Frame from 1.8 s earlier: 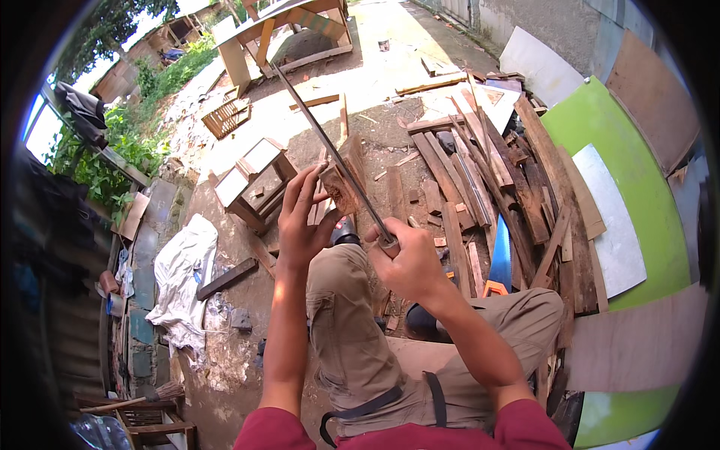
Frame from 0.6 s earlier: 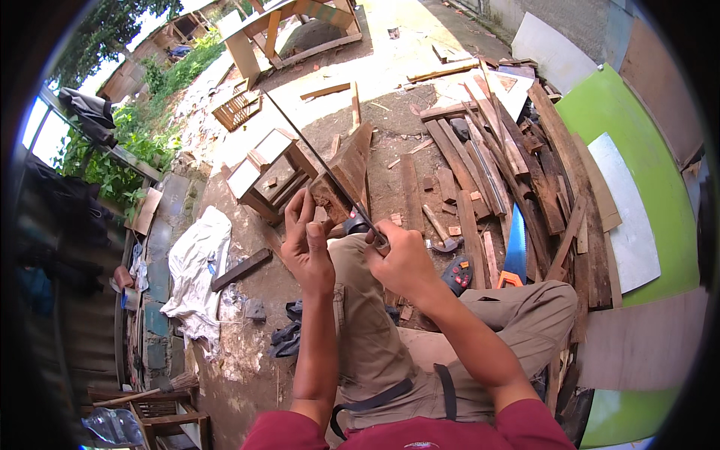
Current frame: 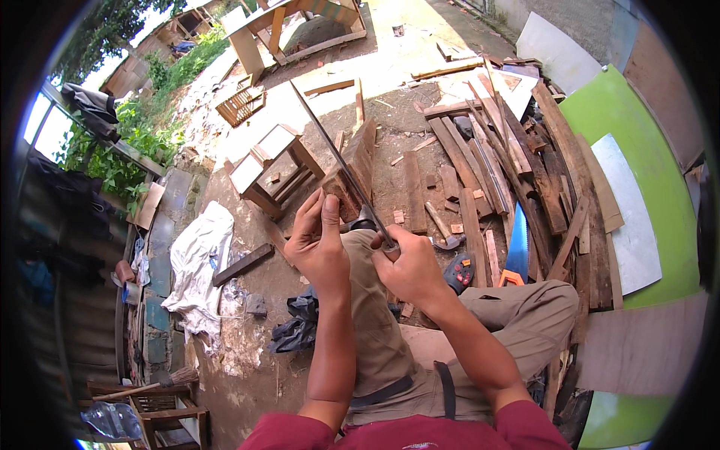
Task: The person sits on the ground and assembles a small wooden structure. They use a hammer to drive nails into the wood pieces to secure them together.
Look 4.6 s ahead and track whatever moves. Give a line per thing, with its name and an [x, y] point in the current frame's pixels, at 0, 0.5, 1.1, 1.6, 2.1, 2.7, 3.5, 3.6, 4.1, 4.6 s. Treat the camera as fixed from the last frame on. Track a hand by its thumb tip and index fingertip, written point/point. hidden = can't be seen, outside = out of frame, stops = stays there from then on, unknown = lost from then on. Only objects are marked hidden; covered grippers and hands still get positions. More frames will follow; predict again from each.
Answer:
machete: [343, 166] [351, 134] [332, 167] [336, 163] [361, 158] [358, 162] [389, 138] [439, 126] [374, 164] [426, 125]
long notched wooden beam: [356, 169] [353, 169] [358, 169] [362, 164] [363, 170] [359, 168] [363, 162] [365, 162] [366, 168] [376, 173]
left hand: [332, 199]/[328, 191] [323, 203]/[323, 195] [322, 203]/[325, 196] [331, 198]/[333, 194] [344, 192]/[343, 188] [337, 190]/[333, 183] [348, 188]/[344, 185] [349, 186]/[345, 183] [348, 186]/[346, 182] [361, 195]/[355, 189]
right hand: [379, 250]/[379, 243] [377, 255]/[379, 247] [376, 258]/[377, 249] [380, 253]/[382, 247] [393, 249]/[393, 245] [387, 245]/[388, 244] [404, 248]/[405, 245] [407, 248]/[406, 244] [400, 251]/[401, 248] [407, 245]/[408, 243]

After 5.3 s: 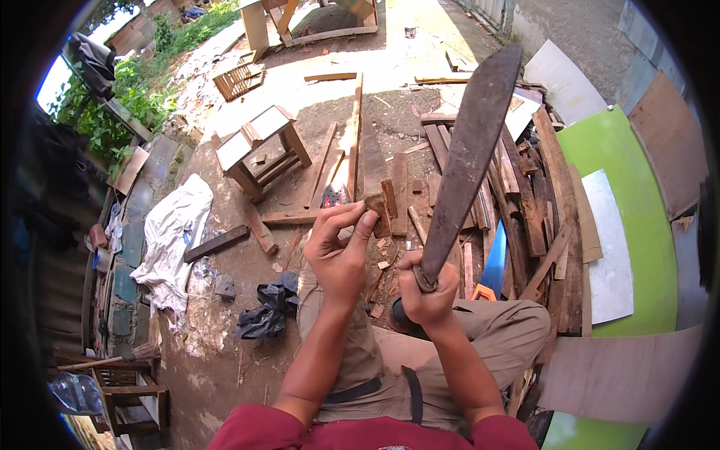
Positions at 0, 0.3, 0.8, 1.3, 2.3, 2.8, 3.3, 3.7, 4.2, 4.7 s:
machete: [464, 169] [454, 147] [369, 179] [346, 169] [276, 239] [279, 238] [321, 217] [323, 206] [341, 218] [451, 153]
long notched wooden beam: [376, 186] [369, 181] [366, 184] [370, 177] [345, 193] [346, 196] [358, 194] [363, 187] [368, 192] [378, 177]
left hand: [370, 216]/[362, 208] [358, 212]/[352, 205] [351, 212]/[344, 206] [334, 215]/[332, 215] [294, 251]/[292, 240] [300, 251]/[297, 241] [310, 248]/[307, 241] [316, 240]/[313, 233] [324, 241]/[320, 232] [362, 210]/[352, 197]
right hand: [402, 268]/[402, 265] [399, 266]/[399, 265] [388, 266]/[392, 264] [380, 273]/[383, 268] [343, 296]/[354, 285] [340, 308]/[351, 298] [359, 286]/[367, 280] [365, 284]/[371, 275] [372, 288]/[375, 284] [405, 266]/[406, 265]

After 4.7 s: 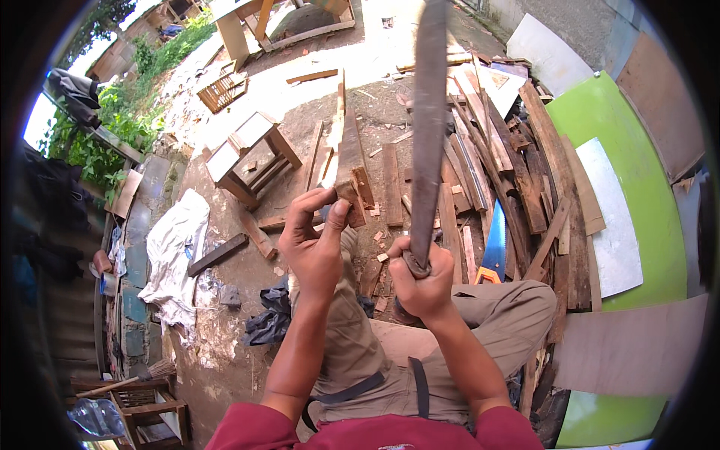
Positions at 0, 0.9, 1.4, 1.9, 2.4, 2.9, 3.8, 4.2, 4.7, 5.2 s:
machete: [428, 135] [358, 122] [354, 110] [326, 138] [437, 176] [465, 232] hidden hidden hidden hidden
long notched wooden beam: [353, 169] [340, 142] [339, 102] [329, 134] [299, 138] [273, 156] [288, 208] [333, 211] [367, 219] [352, 229]
left hand: [341, 204]/[330, 192] [323, 144]/[312, 123] [323, 95]/[315, 83] [308, 141]/[292, 120] [303, 176]/[250, 140] [258, 188]/[217, 191] [297, 251]/[252, 240] [370, 284]/[339, 252] [346, 288]/[338, 265] [348, 264]/[363, 265]
right hand: [393, 257]/[394, 255] [363, 228]/[366, 228] [354, 203]/[354, 204] [346, 225]/[352, 224] [396, 217]/[394, 211] [458, 254]/[471, 245] [433, 261]/[447, 243] [368, 259]/[376, 222] [368, 265]/[390, 247] [360, 305]/[371, 269]

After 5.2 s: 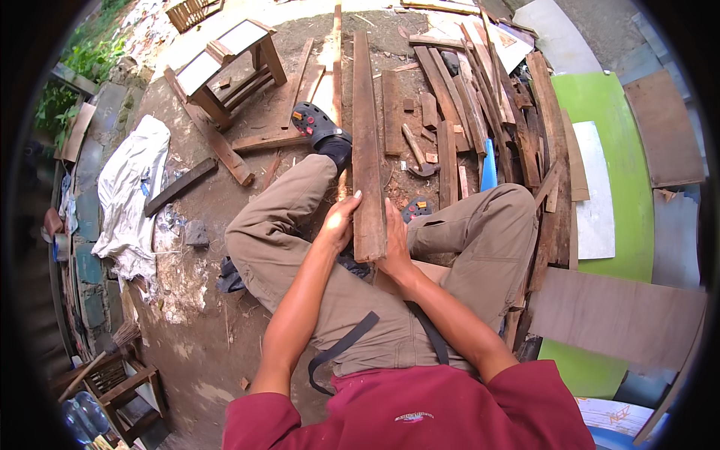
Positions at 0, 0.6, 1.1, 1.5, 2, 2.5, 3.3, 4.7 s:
long notched wooden beam: [367, 152] [356, 145] [345, 140] [364, 136] [373, 141] [358, 148] [369, 163] [419, 144]
short flat wooden plank: [448, 163] [448, 163] [448, 156] [459, 159] [488, 157] [470, 163] [452, 166] [452, 166]
left hand: [358, 191]/[371, 194] [344, 210]/[348, 216] [325, 208]/[335, 216] [339, 211]/[350, 210] [356, 205]/[372, 206] [345, 200]/[368, 198] [350, 217]/[375, 240] [388, 171]/[405, 183]
right hand: [369, 239]/[389, 199] [444, 178]/[465, 170] [436, 180]/[448, 176] [457, 156]/[454, 157] [503, 151]/[468, 149] [455, 164]/[472, 157] [464, 178]/[459, 185] [456, 275]/[477, 270]

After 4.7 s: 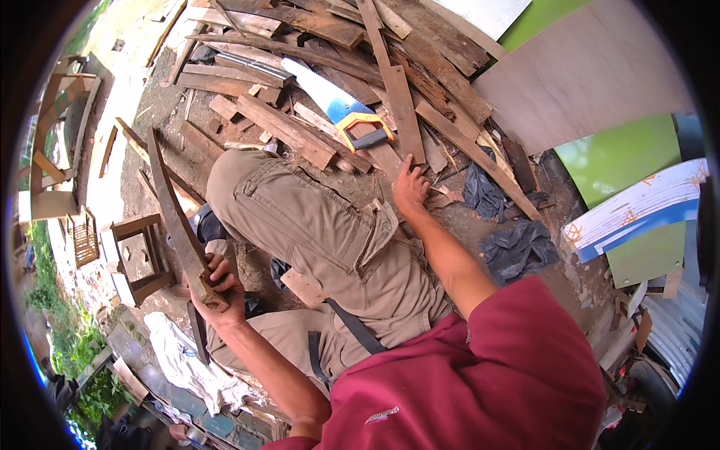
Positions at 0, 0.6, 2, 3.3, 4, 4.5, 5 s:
long notched wooden beam: [180, 225] [187, 229] [199, 234] [166, 263] [168, 247] [154, 268] [143, 287]
long pale wooden beam: [380, 152] [367, 134] [268, 223] [265, 229] [269, 214] [216, 234] [217, 271]
left hand: [188, 270]/[205, 255] [197, 263]/[217, 251] [249, 265]/[261, 255] [234, 255]/[242, 258] [223, 237]/[232, 226] [189, 261]/[200, 243] [162, 290]/[175, 266]
right hand: [399, 181]/[413, 157] [459, 168]/[453, 177] [272, 227]/[275, 195] [193, 247]/[199, 231] [307, 219]/[291, 181] [234, 211]/[216, 179] [213, 254]/[194, 222]

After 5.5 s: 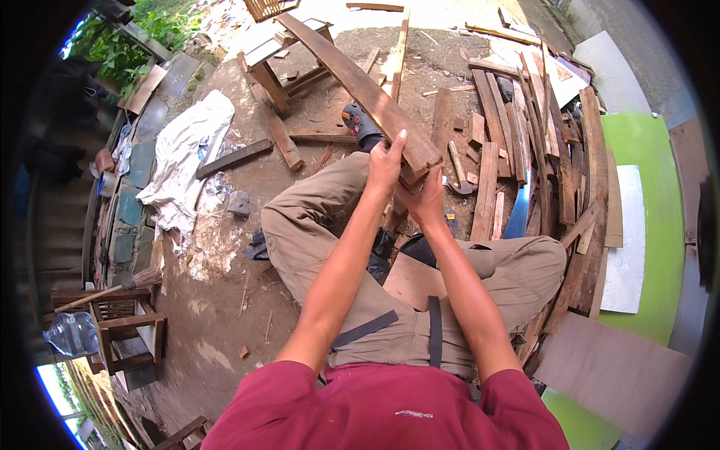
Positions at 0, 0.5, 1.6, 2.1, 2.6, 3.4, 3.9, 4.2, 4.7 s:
long notched wooden beam: [362, 92] [387, 102] [403, 103] [418, 112] [421, 113] [420, 110] [409, 107] [401, 101] [413, 111]
long pale wooden beam: [399, 205] [430, 205] [459, 205] [476, 217] [479, 217] [481, 212] [476, 209] [472, 208] [479, 210]
left hand: [401, 131]/[405, 138] [440, 152]/[436, 151] [467, 168]/[457, 159] [493, 184]/[477, 172] [489, 183]/[480, 175] [489, 183]/[480, 173] [451, 132]/[463, 140] [456, 142]/[455, 142] [438, 146]/[404, 141]
right hand: [397, 180]/[425, 156] [431, 191]/[451, 168] [453, 191]/[476, 174] [473, 202]/[498, 184] [474, 201]/[496, 184] [497, 207]/[508, 182] [504, 189]/[495, 184] [502, 190]/[489, 183] [475, 203]/[502, 184]

